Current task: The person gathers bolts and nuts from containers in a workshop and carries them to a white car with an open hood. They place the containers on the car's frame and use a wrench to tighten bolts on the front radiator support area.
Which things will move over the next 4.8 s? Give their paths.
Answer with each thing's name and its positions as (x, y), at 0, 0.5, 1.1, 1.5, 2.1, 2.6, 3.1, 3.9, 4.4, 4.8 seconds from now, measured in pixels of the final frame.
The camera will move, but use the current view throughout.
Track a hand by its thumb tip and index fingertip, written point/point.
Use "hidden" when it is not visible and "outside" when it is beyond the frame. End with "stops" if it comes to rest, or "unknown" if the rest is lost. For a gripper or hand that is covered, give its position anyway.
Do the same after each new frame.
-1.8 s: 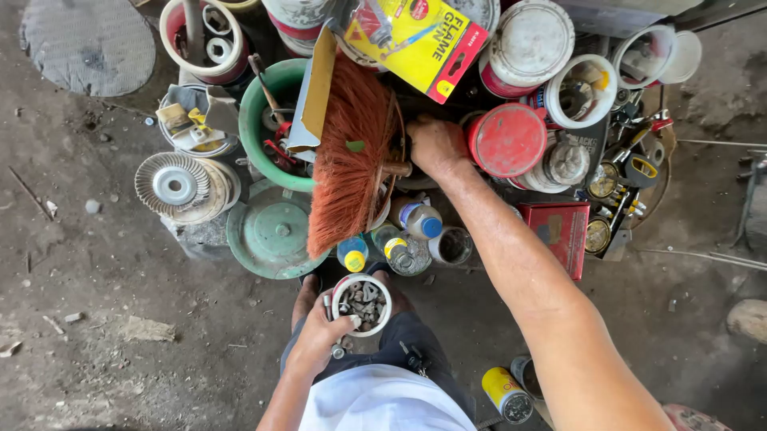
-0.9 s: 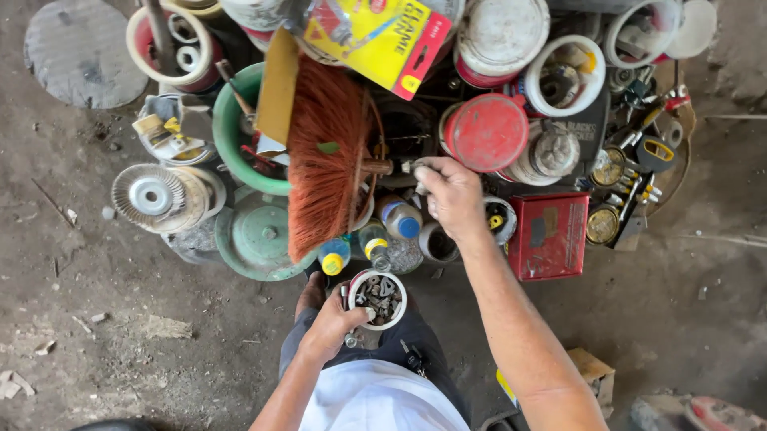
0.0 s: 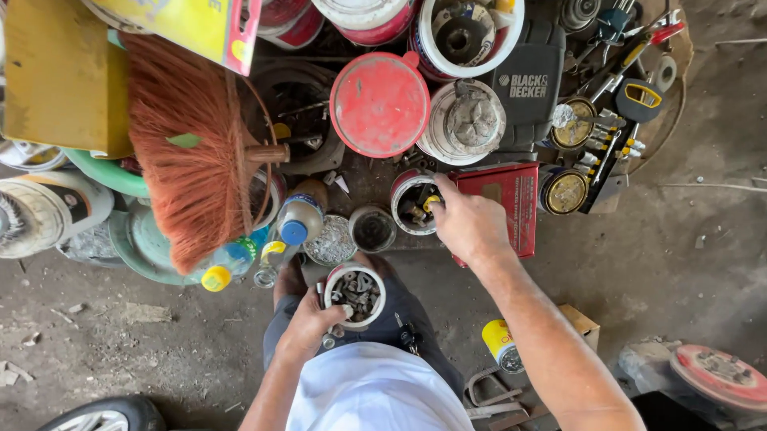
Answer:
white and red tub of nuts and bolts: (355, 295) (377, 282) (345, 312) (334, 294) (344, 286) (343, 284) (343, 284) (345, 288) (404, 303) (482, 283)
metal socket wrench: (327, 333) (349, 313) (319, 340) (305, 325) (312, 319) (314, 319) (313, 317) (317, 322) (363, 343) (448, 329)
small dark round can: (373, 229) (373, 229) (373, 229) (366, 224) (366, 189) stops
white and red tub with a yellow part: (418, 202) (418, 221) stops
left hand: (345, 311)/(348, 282) (367, 295)/(360, 256) (335, 326)/(329, 285) (323, 309)/(319, 263) (332, 297)/(328, 257) (330, 297)/(328, 257) (332, 296)/(327, 256) (338, 304)/(336, 279) (396, 321)/(396, 287) (478, 302)/(465, 253)
right hand: (435, 203)/(439, 173) (442, 216)/(449, 212) (370, 282)/(374, 254) (364, 254)/(377, 232) (364, 229)/(369, 210) (411, 186)/(388, 171) (378, 174)/(391, 152) (467, 263)/(469, 245) (494, 334)/(497, 314) (571, 265)/(568, 248)

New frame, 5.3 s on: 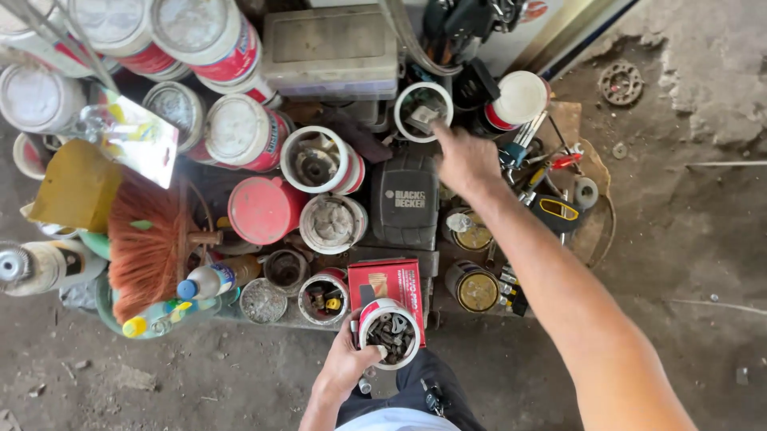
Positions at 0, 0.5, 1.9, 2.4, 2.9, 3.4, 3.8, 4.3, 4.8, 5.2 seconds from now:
white and red tub of nuts and bolts: (388, 335) (387, 330) (383, 332) (380, 331) (378, 328) (381, 327) (369, 356) (258, 428) (239, 430) (284, 420)
metal socket wrench: (363, 378) (361, 372) (351, 372) (351, 370) (350, 366) (356, 369) (308, 420) outside outside outside
flat red box: (385, 287) (385, 287) (385, 287) (385, 287) (385, 287) (385, 287) (385, 287) (385, 287) (406, 303) (424, 228)
white and red tub with green parts: (423, 111) (445, 162) (395, 206) (395, 206) (423, 170) (432, 111) stops
small plastic packet: (423, 117) (445, 170) (425, 186) (395, 210) (421, 173) (423, 110) stops
left hand: (380, 349)/(366, 309) (378, 346)/(368, 308) (368, 348)/(362, 311) (367, 346)/(362, 308) (367, 345)/(362, 305) (368, 344)/(357, 305) (354, 377)/(348, 327) outside/(246, 418) outside/(229, 418) outside/(275, 405)
right hand: (431, 153)/(430, 122) (453, 200)/(461, 184) (434, 189)/(439, 183) (400, 217)/(405, 199) (438, 172)/(444, 171) (433, 139)/(442, 141) (344, 236)/(359, 207) (402, 313)/(440, 318) (433, 334)/(426, 337) (448, 259)/(441, 268)

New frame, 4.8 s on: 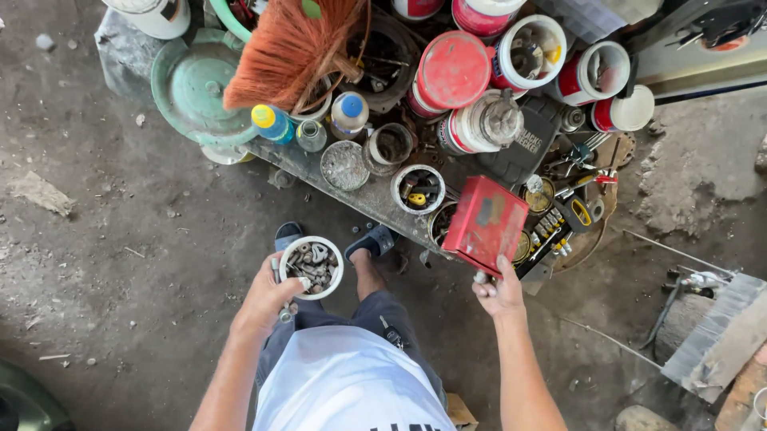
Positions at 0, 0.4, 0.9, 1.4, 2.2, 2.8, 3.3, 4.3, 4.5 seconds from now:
white and red tub of nuts and bolts: (310, 267) (355, 276) (392, 278) (402, 295) (520, 335) (689, 323) outside outside outside
round metal tin of long bolts: (445, 224) (445, 224) (445, 224) (444, 256) (551, 373) (687, 387) outside outside outside
metal socket wrench: (285, 306) (329, 310) (367, 314) (368, 323) (496, 356) (672, 337) outside outside outside
flat red box: (485, 224) (527, 170) (523, 140) (523, 140) (523, 140) (523, 140) (523, 140) hidden hidden
left hand: (301, 282)/(292, 254) (349, 288)/(341, 261) (387, 290)/(374, 265) (396, 307)/(396, 284) (517, 345)/(512, 331) (688, 328)/(677, 323) outside outside outside
right hand: (501, 257)/(488, 258) (543, 203)/(528, 208) (468, 233)/(480, 232) (471, 274)/(478, 272) (593, 411)/(593, 396) (723, 417)/(720, 407) outside outside outside

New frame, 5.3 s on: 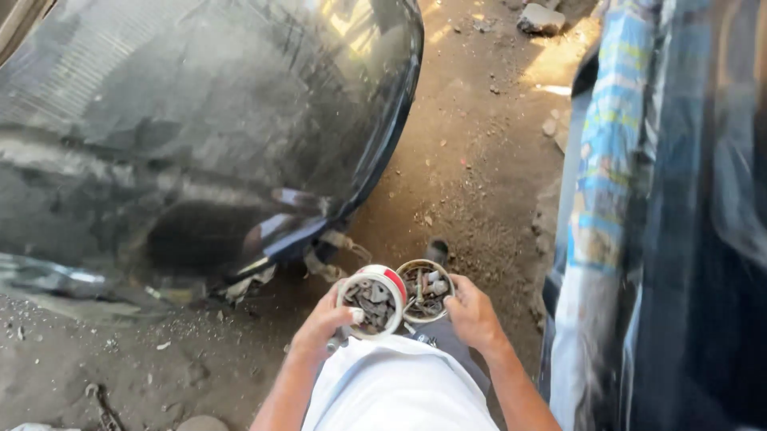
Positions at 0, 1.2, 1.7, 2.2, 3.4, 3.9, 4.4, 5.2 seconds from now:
white and red tub of nuts and bolts: (372, 302) (411, 223) hidden hidden hidden hidden (452, 109) outside
round metal tin of long bolts: (423, 291) (427, 215) hidden hidden (412, 214) (444, 164) (480, 105) outside
metal socket wrench: hidden (391, 217) hidden hidden hidden hidden hidden outside
left hand: (354, 312)/(360, 279) (400, 223)/(402, 223) unknown
right hand: (450, 296)/(443, 276) (417, 187)/(417, 188) (395, 196)/(392, 194) (387, 196)/(390, 197) (402, 201)/(400, 202) (415, 211)/(418, 214) (477, 89)/(470, 92) outside

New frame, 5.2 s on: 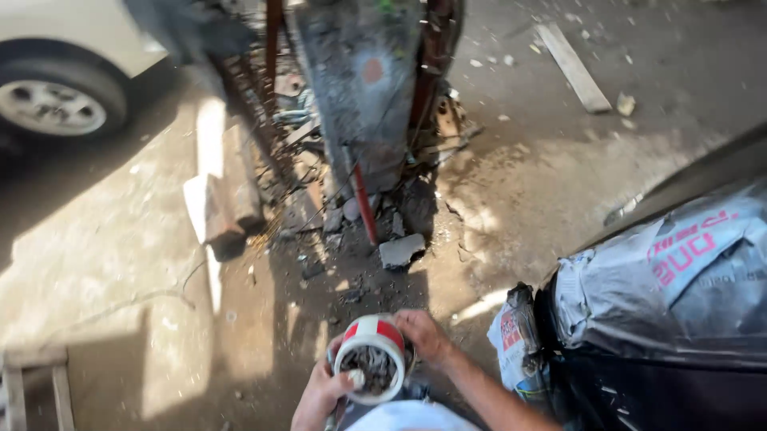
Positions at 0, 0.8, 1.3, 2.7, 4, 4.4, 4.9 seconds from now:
white and red tub of nuts and bolts: (370, 360) (473, 91) hidden outside outside outside outside
round metal tin of long bolts: (405, 353) (533, 134) (595, 29) outside outside outside outside
metal socket wrench: (332, 414) (430, 103) hidden outside outside outside outside
left hand: (355, 377)/(360, 335) (461, 81)/(466, 87) unknown
right hand: (394, 320)/(393, 337) (488, 116)/(481, 124) (596, 7)/(589, 20) outside outside outside outside

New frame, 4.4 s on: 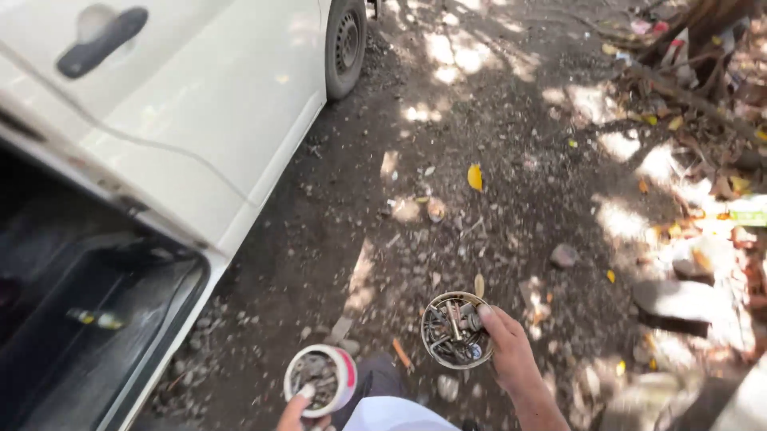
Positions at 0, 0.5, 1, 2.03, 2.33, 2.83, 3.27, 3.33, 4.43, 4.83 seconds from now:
white and red tub of nuts and bolts: (320, 380) (378, 107) outside outside outside outside outside outside outside outside
round metal tin of long bolts: (458, 330) (485, 132) (491, 18) outside outside outside outside outside outside outside
metal socket wrench: (300, 402) (364, 134) (415, 4) outside outside outside outside outside outside outside
left hand: (307, 392)/(321, 384) (370, 108)/(381, 115) outside outside outside outside outside outside outside outside
right hand: (486, 309)/(467, 309) (506, 118)/(494, 122) (508, 7)/(499, 15) unknown

